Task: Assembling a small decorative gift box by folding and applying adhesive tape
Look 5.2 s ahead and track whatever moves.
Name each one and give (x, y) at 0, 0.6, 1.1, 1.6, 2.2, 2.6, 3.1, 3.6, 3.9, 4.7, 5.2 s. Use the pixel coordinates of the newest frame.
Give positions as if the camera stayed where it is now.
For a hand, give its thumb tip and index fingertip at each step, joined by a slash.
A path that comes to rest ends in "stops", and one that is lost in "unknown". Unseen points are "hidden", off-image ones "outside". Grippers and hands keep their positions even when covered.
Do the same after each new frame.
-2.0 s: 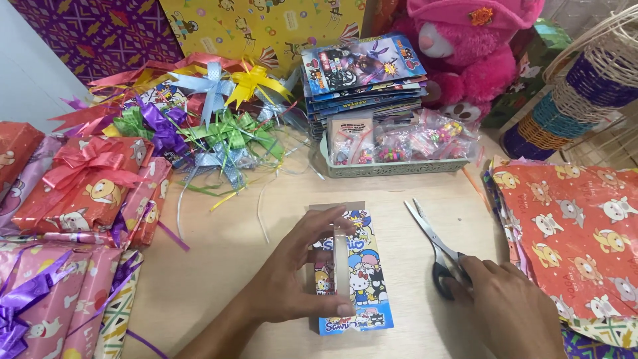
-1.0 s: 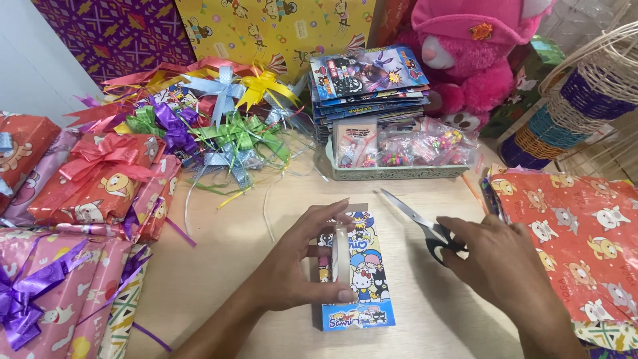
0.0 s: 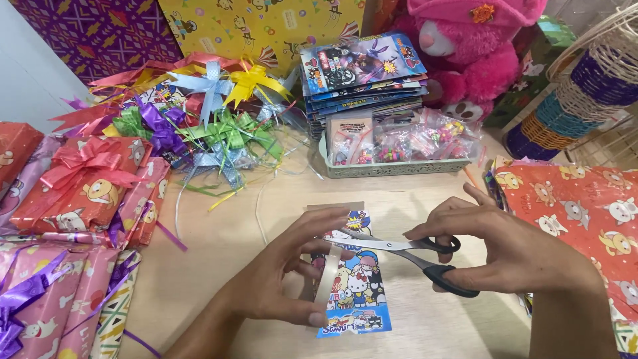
black-handled scissors: (404, 251) (402, 260) (406, 265) (440, 225) (427, 220) (407, 199) stops
roll of clear tape: (326, 279) (317, 293) (318, 295) (312, 282) (323, 269) (333, 276) (375, 254) (426, 215) (410, 209) stops
left hand: (323, 315)/(345, 221) (317, 334)/(347, 235) (315, 340)/(348, 239) (321, 322)/(322, 200) (333, 312)/(317, 191) (342, 318)/(322, 197) (351, 305)/(328, 198) (343, 279)/(339, 218) (345, 282)/(346, 223) (346, 280)/(347, 219) (325, 244)/(298, 207)
right hand: (440, 281)/(409, 243) (443, 279)/(411, 256) (445, 286)/(414, 263) (467, 256)/(452, 224) (440, 250)/(458, 236) (393, 240)/(399, 209) (384, 224)/(388, 220) (451, 205)/(456, 207) (388, 211)/(390, 197) (350, 226)/(349, 220) (354, 246)/(365, 179)

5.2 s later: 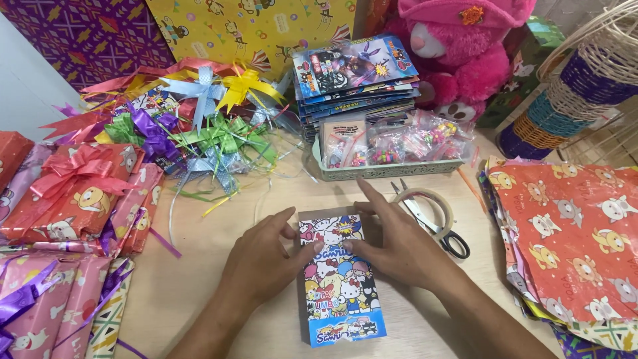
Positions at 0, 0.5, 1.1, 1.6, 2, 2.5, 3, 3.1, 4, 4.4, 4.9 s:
Sanrio cartoon gift box: (340, 277) (339, 274) (342, 247) (333, 249) (335, 249) (335, 253) (337, 266) (335, 264) (320, 282) (334, 267) (348, 231)
left hand: (318, 246)/(292, 209) (320, 238)/(301, 188) (318, 275)/(323, 266) (316, 273)/(330, 265) (316, 273)/(332, 265) (321, 276)/(334, 268) (324, 288)/(342, 280) (324, 285)/(339, 277) (293, 230)/(299, 207) (292, 217)/(316, 204) (313, 252)/(301, 209)
right hand: (348, 247)/(358, 179) (361, 246)/(386, 174) (400, 288)/(383, 264) (362, 281)/(357, 276) (353, 272)/(354, 266) (349, 270)/(357, 260) (356, 258)/(360, 251) (357, 268)/(356, 255) (368, 252)/(357, 231) (364, 258)/(356, 223) (362, 253)/(367, 255)

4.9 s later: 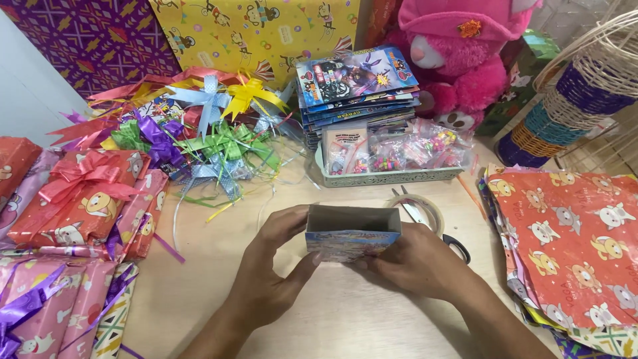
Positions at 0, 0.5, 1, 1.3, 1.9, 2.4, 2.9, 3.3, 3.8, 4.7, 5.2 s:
Sanrio cartoon gift box: (352, 235) (359, 246) (357, 241) (353, 236) (351, 232) (356, 251) (356, 243) (353, 242) (354, 233) (351, 232) (347, 235)
small bag of colorful beads: hidden hidden hidden hidden hidden hidden hidden hidden (422, 149) (420, 153) (366, 196)
left hand: (318, 256)/(307, 213) (323, 265)/(318, 228) (321, 261)/(299, 236) (324, 253)/(309, 223) (311, 249)/(321, 240) (310, 283)/(321, 275) (329, 273)/(326, 240) (332, 277)/(314, 218) (335, 268)/(309, 205) stops
right hand: (366, 258)/(371, 259) (376, 263)/(394, 201) (385, 252)/(403, 216) (385, 244)/(397, 203) (390, 248)/(394, 219) (400, 250)/(393, 233) (385, 267)/(394, 217) (381, 267)/(388, 203) (420, 243)/(398, 180) (403, 149)/(404, 155) (389, 202)/(395, 195)

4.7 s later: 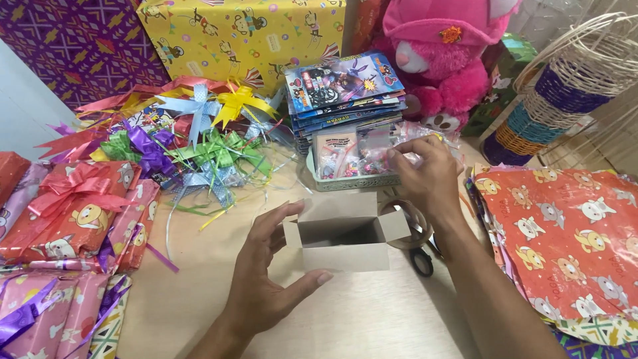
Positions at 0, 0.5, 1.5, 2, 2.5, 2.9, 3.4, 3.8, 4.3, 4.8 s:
Sanrio cartoon gift box: (343, 235) (339, 238) (336, 237) (335, 232) (335, 230) (337, 231) (336, 236) (337, 239) (342, 249) (341, 247)
small bag of colorful beads: (407, 156) (355, 200) (326, 239) hidden hidden hidden hidden hidden hidden hidden
left hand: (328, 273)/(296, 209) (327, 271)/(296, 208) (326, 274)/(296, 207) (323, 271)/(282, 211) (316, 268)/(291, 222) (320, 274)/(302, 224) (304, 259)/(303, 231) (305, 258)/(305, 241) (307, 263)/(306, 228) (320, 266)/(318, 248)
right hand: (391, 152)/(392, 157) (378, 204)/(383, 198) (354, 242)/(349, 244) (374, 287)/(359, 216) (379, 250)/(384, 210) (373, 244)/(398, 210) (368, 246)/(377, 215) (372, 240)/(369, 225) (368, 250)/(376, 214) (356, 264)/(353, 232)

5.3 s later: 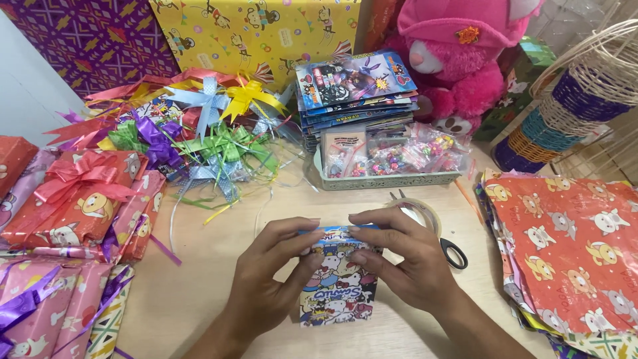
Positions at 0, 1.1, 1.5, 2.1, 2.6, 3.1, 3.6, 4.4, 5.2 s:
roll of clear tape: (412, 220) (412, 220) (407, 227) (356, 275) (339, 278) (331, 280) (334, 285) (336, 291) (339, 302)
left hand: (315, 255)/(320, 233) (316, 249)/(318, 235) (320, 248)/(316, 223) (354, 329)/(341, 229) (356, 331)/(340, 237) (356, 322)/(346, 242) (359, 326)/(349, 242) (359, 336)/(352, 250) (358, 349)/(360, 258)
right hand: (356, 255)/(350, 232) (383, 212)/(384, 201) (417, 209)/(415, 202) (363, 243)/(361, 233) (370, 253)/(360, 240) (355, 276)/(352, 255) (361, 259)/(353, 255) (365, 262)/(364, 253) (374, 253)/(371, 244)

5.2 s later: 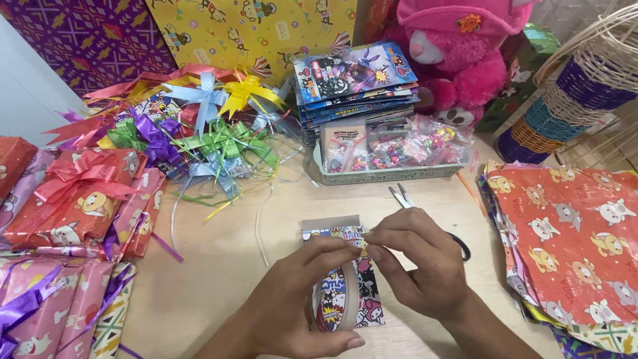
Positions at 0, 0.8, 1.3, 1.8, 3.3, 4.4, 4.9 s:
black-handled scissors: (414, 209) (414, 209) (414, 209) (427, 226) (397, 268) (397, 279) (429, 220)
roll of clear tape: (336, 297) (340, 317) (333, 299) (320, 287) (306, 307) (308, 315) (316, 288)
left hand: (358, 344)/(359, 253) outside/(361, 254) (344, 348)/(342, 233) (326, 315)/(320, 210) (304, 320)/(330, 223) (314, 335)/(341, 231) (320, 323)/(306, 199)
right hand: (373, 247)/(369, 239) (361, 252)/(353, 234) (402, 214)/(410, 210) (439, 263)/(456, 246) (434, 315)/(400, 268) (428, 320)/(398, 280) (445, 245)/(441, 234)

